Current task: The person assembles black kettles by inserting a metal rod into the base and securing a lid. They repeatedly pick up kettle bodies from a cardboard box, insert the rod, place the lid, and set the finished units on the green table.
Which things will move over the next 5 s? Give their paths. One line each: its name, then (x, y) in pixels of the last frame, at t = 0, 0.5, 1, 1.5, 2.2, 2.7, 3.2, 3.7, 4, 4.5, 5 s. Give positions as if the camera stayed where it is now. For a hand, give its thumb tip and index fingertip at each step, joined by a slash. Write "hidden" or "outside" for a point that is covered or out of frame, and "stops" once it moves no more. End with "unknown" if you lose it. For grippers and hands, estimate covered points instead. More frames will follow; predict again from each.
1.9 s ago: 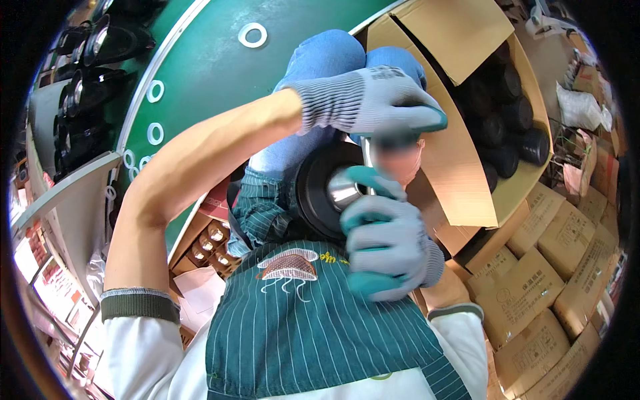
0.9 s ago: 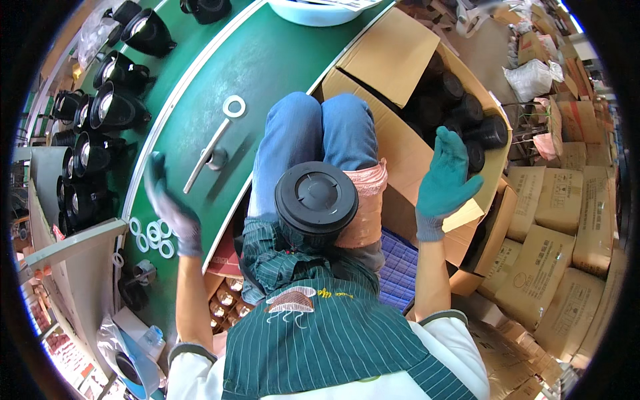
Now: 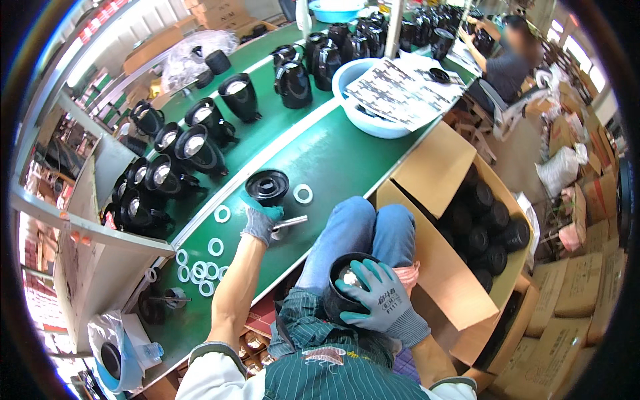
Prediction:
black kettle body: (352, 290) (375, 280) (302, 241) (240, 310) outside outside stops
round black base lid: (267, 187) (279, 197) stops
silver glass flask liner: (352, 277) (373, 285) (392, 291) (375, 254) (318, 275) (268, 326) (264, 347) (248, 357) (247, 362) (258, 391) (305, 393)
white rubber ring: hidden hidden hidden (375, 250) (314, 275) (272, 317) (233, 352) (286, 376) (286, 372) outside outside
left hand: (265, 188)/(268, 178) (359, 339)/(354, 284) (281, 287)/(243, 206) (214, 323)/(181, 314) outside (260, 355)/(224, 345) (218, 359)/(225, 350) (277, 369)/(265, 362) (273, 371)/(271, 369) outside/(272, 390) (300, 399)/outside
right hand: (344, 317)/(341, 283) (432, 267)/(411, 252) (396, 279)/(381, 264) (352, 278)/(355, 248) (328, 261)/(304, 272) (305, 302)/(291, 304) (290, 348)/(280, 322) (262, 366)/(255, 342) (251, 375)/(245, 343) (249, 385)/(249, 378) (255, 364)/(256, 358)

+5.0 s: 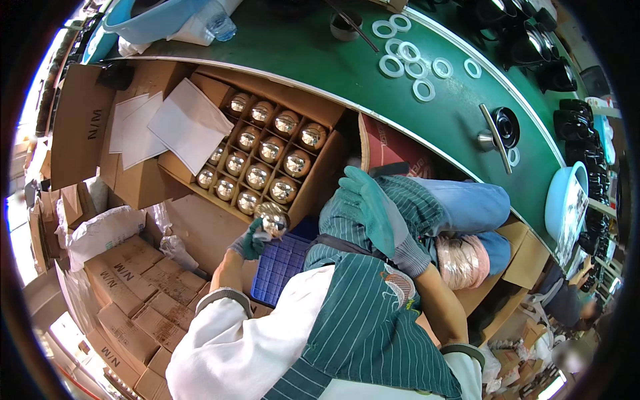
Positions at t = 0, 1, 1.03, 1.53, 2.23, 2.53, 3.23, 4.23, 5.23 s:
round black base lid: (504, 127) (504, 127) (504, 127) (504, 127) (504, 127) (504, 127) (504, 127) (503, 130) (553, 238)
white rubber ring: (262, 235) (339, 136) (343, 132) (399, 67) hidden hidden hidden hidden hidden
black kettle body: (556, 76) (556, 76) (556, 76) (556, 76) (558, 79) (553, 89) (506, 225) (417, 120) (501, 186)
left hand: (260, 219)/(258, 237) (259, 204)/(247, 194) (260, 203)/(249, 193) (402, 81)/(402, 64) (559, 89)/(572, 81) (561, 93)/(569, 91) (524, 179)/(553, 173) (424, 126)/(428, 113) (493, 205)/(509, 187)
right hand: (370, 186)/(352, 172) (360, 195)/(342, 183) (361, 194)/(343, 183) (467, 202)/(454, 176) (488, 261)/(487, 244) (497, 263)/(495, 247) (508, 276)/(524, 273) (498, 133)/(516, 127) (525, 272)/(546, 259)

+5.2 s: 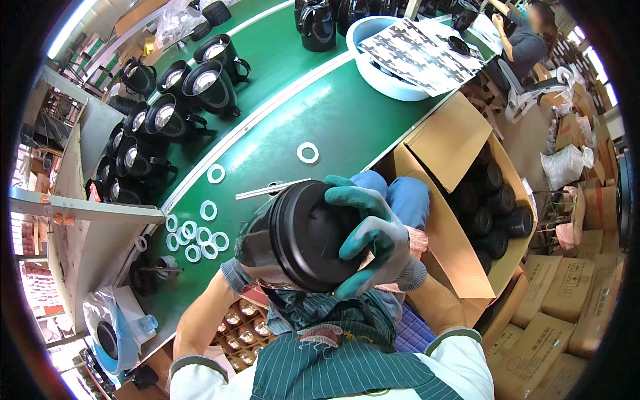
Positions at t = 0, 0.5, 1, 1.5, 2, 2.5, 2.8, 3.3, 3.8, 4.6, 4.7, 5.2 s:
metal T-handle wrench: (270, 189) (270, 189) (270, 189) (270, 189) (270, 189) (270, 189) (270, 189) (270, 189) (270, 189) (270, 189) (273, 184) (397, 233)
round black base lid: (322, 235) (348, 230) (369, 225) (384, 225) (401, 227) (387, 217) (385, 213) (396, 219) (427, 245) (401, 246) (393, 245) (382, 260)
black kettle body: (285, 240) (322, 239) (329, 234) (371, 238) (384, 246) (322, 230) (320, 225) (351, 234) (390, 246) (434, 280) (421, 279) (404, 284)
left hand: (296, 261)/(297, 218) (284, 240)/(291, 205) (272, 230)/(282, 210) (274, 215)/(276, 196) (289, 224)/(285, 197) (280, 216)/(279, 193) (277, 218)/(275, 194) (288, 224)/(278, 186) (284, 224)/(296, 201) (264, 209)/(259, 178) (252, 202)/(249, 179) (358, 244)/(367, 216)
right hand: (339, 299)/(349, 250) (368, 287)/(381, 187) (344, 273)/(364, 186) (397, 219)/(381, 189) (393, 239)/(398, 170) (386, 269)/(401, 183) (391, 211)/(376, 177) (394, 215)/(385, 171) (417, 273)/(423, 199) (395, 266)/(410, 217) (379, 267)/(407, 221) (432, 239)/(423, 213)

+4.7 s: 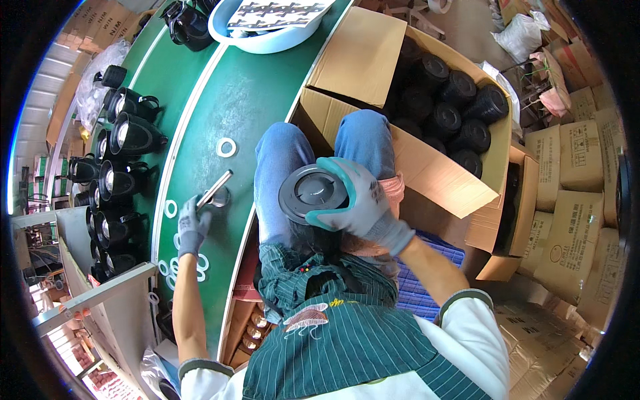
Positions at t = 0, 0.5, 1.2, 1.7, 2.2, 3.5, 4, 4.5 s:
metal T-handle wrench: (214, 190) (276, 179) (278, 206) (208, 171) (195, 196) stops
round black base lid: (314, 194) (306, 215) (298, 228) (300, 221) (320, 79) hidden hidden hidden
black kettle body: (315, 226) (290, 241) (290, 241) (294, 246) (258, 130) (170, 54) stops
black kettle body: (130, 106) (130, 106) (130, 106) (130, 106) (130, 106) (136, 96) (121, 83) (292, 185)
left hand: (209, 214)/(196, 197) (271, 211)/(268, 179) (257, 198)/(260, 171) (205, 188)/(219, 186) (217, 218)/(185, 208) (132, 99)/(126, 93) (127, 135)/(118, 112) (198, 200)/(195, 180)
right hand: (313, 222)/(326, 161) (357, 167)/(343, 143) (348, 190)/(322, 179) (315, 268)/(306, 205) (333, 113)/(330, 95) (251, 100)/(239, 110) (150, 132)/(120, 95) (343, 251)/(358, 210)

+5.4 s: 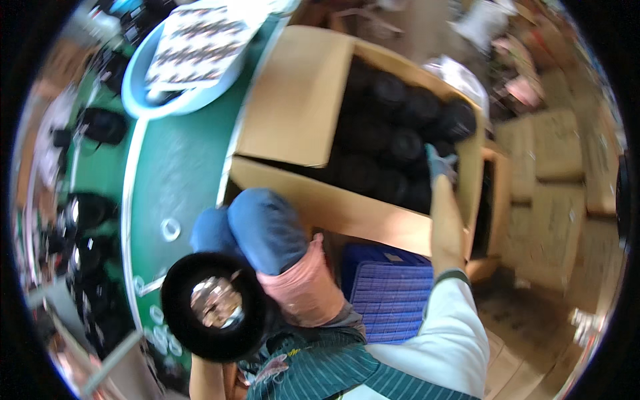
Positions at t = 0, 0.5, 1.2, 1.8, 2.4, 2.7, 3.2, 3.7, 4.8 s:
metal T-handle wrench: (152, 287) (152, 287) (152, 287) (152, 287) (152, 287) (152, 287) (152, 287) (152, 287) (157, 268)
black kettle body: (214, 305) (249, 282) (234, 329) (213, 334) (209, 334) (215, 316) (197, 322) (192, 324) (261, 329)
round black base lid: hidden (368, 172) (263, 348) (262, 355) (238, 365) (282, 275) (244, 301) (223, 330) (248, 310)
left hand: (195, 308)/(204, 283) (215, 288)/(224, 267) (218, 304)/(232, 285) (171, 320)/(177, 297) (193, 329)/(178, 301) (176, 329)/(159, 319) (175, 331)/(149, 311) (166, 327)/(154, 299) (160, 276)/(152, 265)
right hand: (429, 145)/(460, 159) (380, 225)/(387, 170) (304, 382)/(246, 345) (279, 380)/(225, 327) (248, 378)/(197, 329) (280, 276)/(270, 251) (250, 337)/(240, 264) (248, 372)/(221, 296) (270, 336)/(227, 271)

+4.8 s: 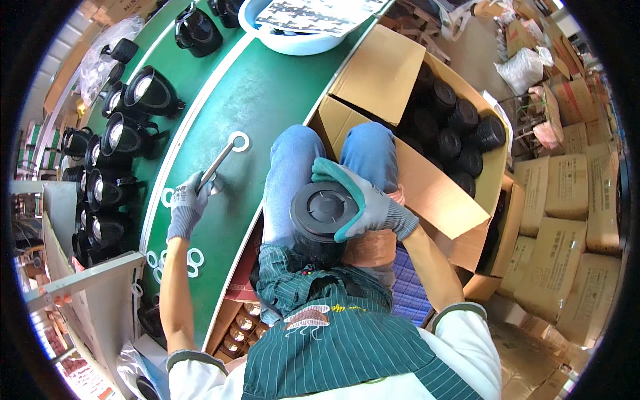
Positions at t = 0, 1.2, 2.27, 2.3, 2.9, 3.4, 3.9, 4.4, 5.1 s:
metal T-handle wrench: (213, 170) (303, 177) (197, 191) stops
black kettle body: (324, 240) (321, 249) (221, 51) (220, 48) (206, 40) stops
black kettle body: (152, 92) (152, 92) (152, 92) (152, 92) (155, 84) (227, 120) (294, 187) (269, 196) (292, 203)
round black base lid: hidden hidden hidden hidden hidden hidden hidden (462, 183) (365, 189)
left hand: (205, 186)/(201, 173) (258, 157)/(276, 153) (221, 67)/(203, 51) (220, 60)/(202, 46) (156, 101)/(150, 90) (197, 170)/(183, 134) (243, 175)/(235, 151) (246, 194)/(255, 181) (259, 200)/(279, 191)
right hand: (337, 244)/(319, 166) (338, 247)/(345, 191) (256, 61)/(254, 76) (251, 59)/(249, 73) (209, 57)/(215, 62) (255, 157)/(244, 120) (354, 221)/(356, 182) (455, 191)/(483, 168) (369, 246)/(366, 140)

